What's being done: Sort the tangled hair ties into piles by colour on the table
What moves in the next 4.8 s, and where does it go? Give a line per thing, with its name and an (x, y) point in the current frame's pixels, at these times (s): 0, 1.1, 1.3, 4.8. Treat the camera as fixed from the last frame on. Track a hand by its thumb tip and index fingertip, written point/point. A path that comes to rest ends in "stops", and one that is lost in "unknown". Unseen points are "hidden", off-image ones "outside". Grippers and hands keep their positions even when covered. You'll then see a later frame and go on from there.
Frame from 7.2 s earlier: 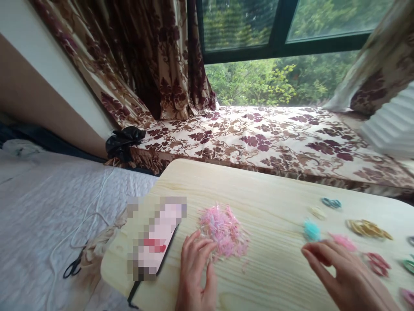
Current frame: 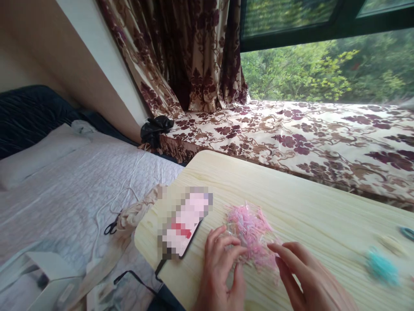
left hand: (233, 262)/(248, 252) (230, 262)/(245, 249) (230, 263)/(245, 249) (226, 256)/(231, 235)

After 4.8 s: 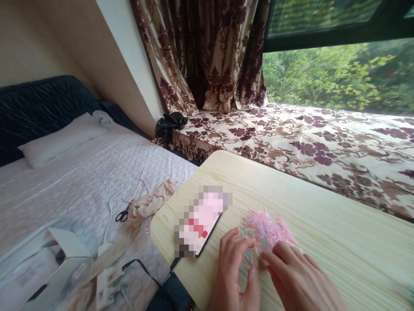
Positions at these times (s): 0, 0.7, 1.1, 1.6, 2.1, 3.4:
small pale yellow hair tie: hidden hidden hidden hidden (304, 264) outside
left hand: (246, 263)/(254, 242) (247, 266)/(260, 247) (248, 265)/(264, 253) (249, 267)/(264, 255) (248, 266)/(264, 256) (246, 265)/(258, 254)
right hand: (271, 265)/(264, 266) (296, 268)/(289, 259) unknown

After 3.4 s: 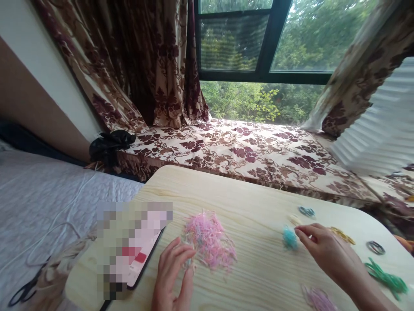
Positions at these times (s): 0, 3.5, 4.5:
right hand: (295, 228)/(293, 234) (239, 293)/(236, 290) unknown

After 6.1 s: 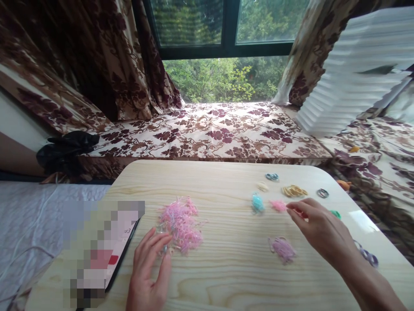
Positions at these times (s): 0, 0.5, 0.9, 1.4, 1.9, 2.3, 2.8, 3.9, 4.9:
small pink hair tie: (287, 208) (284, 207) (290, 211) (290, 248) (294, 259) (297, 257) (296, 254) (264, 262) (249, 263)
small lilac hair tie: hidden hidden hidden hidden hidden hidden hidden (266, 265) (258, 274)
left hand: (165, 254)/(170, 239) (166, 254)/(170, 239) (166, 254)/(170, 240) (166, 253)/(171, 239) (166, 253)/(171, 239) (166, 254)/(171, 240) (165, 255)/(170, 241) (248, 261)/(263, 241) (214, 255)/(227, 250)
right hand: (289, 207)/(287, 211) (285, 204)/(284, 211) (291, 205)/(290, 216) (289, 242)/(291, 258) (293, 255)/(294, 259) (293, 255)/(297, 265) (296, 254)/(298, 264) (268, 269)/(266, 271) (273, 270)/(269, 270)

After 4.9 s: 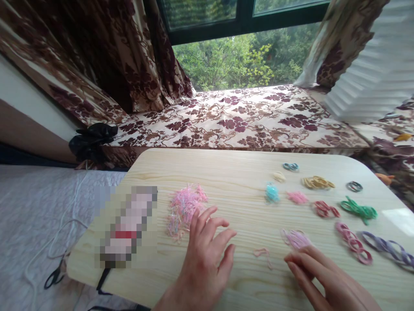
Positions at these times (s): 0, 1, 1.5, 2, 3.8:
small lilac hair tie: (270, 263) (268, 268) (316, 258) hidden hidden
left hand: (223, 241)/(237, 237) (203, 241)/(216, 232) (205, 241)/(217, 233) (202, 238)/(214, 230) (179, 230)/(189, 220)
right hand: (287, 262)/(282, 262) (272, 257)/(273, 268) (315, 260)/(319, 262) (273, 255)/(267, 253) (235, 224)/(237, 229)

